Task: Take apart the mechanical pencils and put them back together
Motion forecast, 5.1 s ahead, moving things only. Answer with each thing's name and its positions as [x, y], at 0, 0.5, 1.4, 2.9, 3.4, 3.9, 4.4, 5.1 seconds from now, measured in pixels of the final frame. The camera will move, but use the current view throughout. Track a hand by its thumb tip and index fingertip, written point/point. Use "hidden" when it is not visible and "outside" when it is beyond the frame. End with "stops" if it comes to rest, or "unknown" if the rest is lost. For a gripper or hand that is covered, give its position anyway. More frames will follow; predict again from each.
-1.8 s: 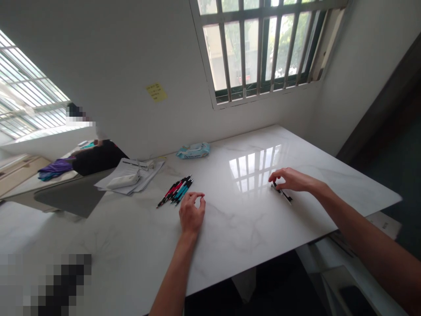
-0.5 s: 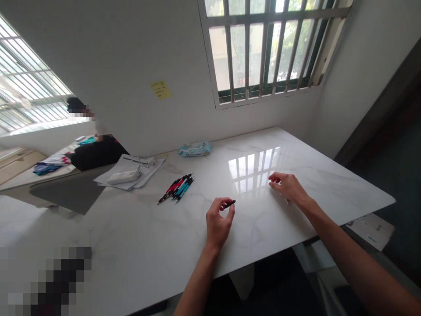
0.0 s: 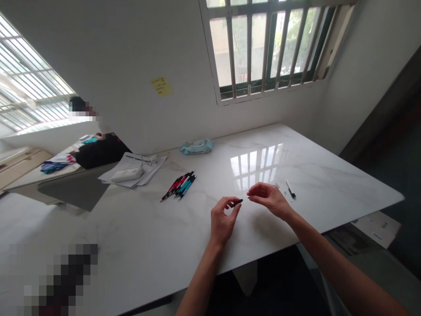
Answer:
black pencil grip section: [236, 203] [238, 204] [238, 204] [230, 196] [231, 197] [250, 187] [245, 189] [243, 192]
white pencil barrel with black end: [290, 190] [290, 190] [290, 190] hidden [291, 190] [258, 198] [249, 198] [246, 199]
left hand: [239, 203]/[240, 201] [241, 204]/[242, 203] [242, 205]/[244, 204] [235, 199]/[234, 196] [239, 203]/[236, 197] [257, 196]/[255, 190] [250, 195]/[250, 192] [247, 196]/[246, 194]
right hand: [249, 199]/[250, 194] [247, 203]/[247, 198] [246, 200]/[245, 200] [263, 196]/[258, 187] [296, 198]/[284, 177] [261, 210]/[255, 183] [268, 198]/[267, 179] [282, 183]/[276, 181]

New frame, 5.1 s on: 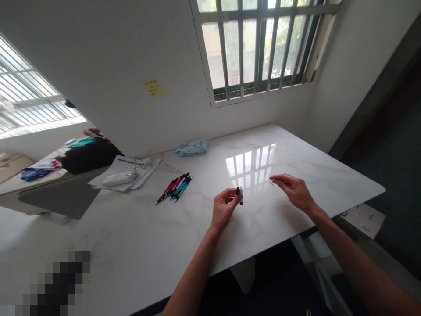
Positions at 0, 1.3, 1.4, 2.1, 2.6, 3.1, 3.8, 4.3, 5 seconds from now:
white pencil barrel with black end: [241, 197] [242, 200] [242, 199] [242, 201] [243, 201] [243, 198] [248, 204] stops
thin inner lead tube: hidden [282, 185] [283, 184] [251, 178] [248, 182] [242, 186] [249, 187] stops
small metal spring: [272, 183] [272, 183] [272, 183] hidden hidden [271, 183] [253, 171] [249, 175] [248, 180]
left hand: [243, 195]/[242, 193] [246, 199]/[244, 196] [247, 198]/[245, 195] [247, 199]/[245, 197] [247, 199]/[245, 197] [246, 196]/[244, 194] [251, 200]/[250, 198] stops
right hand: [275, 180]/[270, 179] [281, 186]/[281, 183] [290, 186]/[285, 184] [250, 183]/[250, 180] [246, 188]/[245, 185] [273, 181]/[273, 181] [254, 171]/[255, 169] [250, 175]/[250, 170] [250, 181]/[248, 175]

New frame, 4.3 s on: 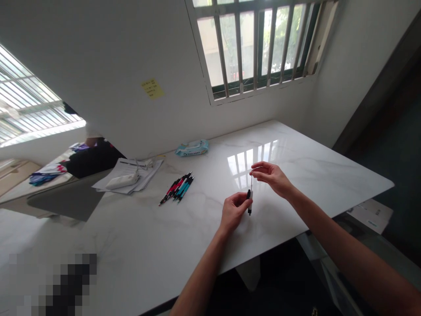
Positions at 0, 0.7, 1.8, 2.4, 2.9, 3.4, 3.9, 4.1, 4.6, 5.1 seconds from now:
black pencil grip section: [249, 194] [248, 194] [234, 161] [229, 178] [229, 179] [229, 180] [229, 180] [229, 180] [227, 183] [226, 185]
white pencil barrel with black end: [251, 204] [250, 204] [201, 185] [204, 188] [205, 189] [206, 189] [206, 190] [207, 189] [211, 191] [213, 191]
thin inner lead tube: [252, 184] [252, 185] [212, 175] [216, 183] [217, 184] [218, 184] [218, 185] [218, 185] [220, 187] [221, 188]
left hand: [255, 200]/[253, 198] [254, 200]/[253, 198] [205, 183]/[206, 180] [207, 189]/[210, 186] [208, 189]/[212, 186] [209, 190]/[213, 187] [209, 190]/[213, 187] [210, 190]/[213, 187] [214, 192]/[218, 189] [216, 191]/[220, 189]
right hand: [253, 174]/[252, 168] [252, 180]/[250, 174] [235, 161]/[231, 161] [233, 178]/[229, 177] [233, 179]/[229, 178] [233, 180]/[229, 179] [234, 180]/[229, 179] [234, 180]/[229, 179] [232, 182]/[228, 181] [230, 181]/[228, 183]

